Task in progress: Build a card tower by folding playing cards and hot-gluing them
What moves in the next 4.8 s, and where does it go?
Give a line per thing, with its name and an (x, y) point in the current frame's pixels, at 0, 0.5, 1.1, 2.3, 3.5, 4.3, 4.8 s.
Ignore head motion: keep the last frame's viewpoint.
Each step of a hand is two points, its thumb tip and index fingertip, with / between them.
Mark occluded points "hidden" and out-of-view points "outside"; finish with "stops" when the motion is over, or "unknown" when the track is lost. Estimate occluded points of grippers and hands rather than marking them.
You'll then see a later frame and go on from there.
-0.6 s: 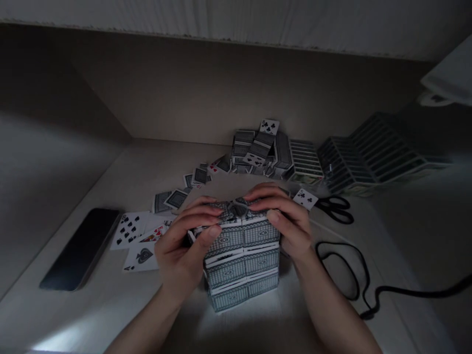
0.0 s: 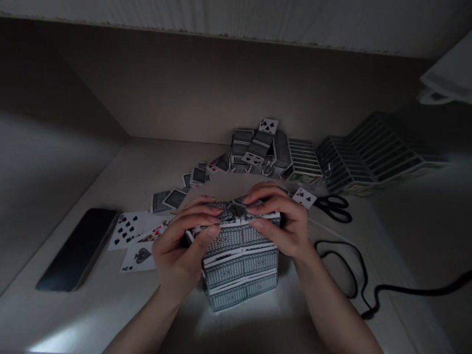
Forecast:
left hand: (213, 225)/(216, 224) (213, 226)/(217, 225) (223, 237)/(227, 235) (225, 240)/(226, 237) (224, 238)/(227, 239) (224, 245)/(228, 245) (220, 241)/(225, 240)
right hand: (250, 223)/(250, 218) (253, 222)/(251, 218) (235, 235)/(226, 229) (243, 250)/(230, 238) (228, 267)/(235, 227) (234, 283)/(229, 238) (233, 276)/(227, 237)

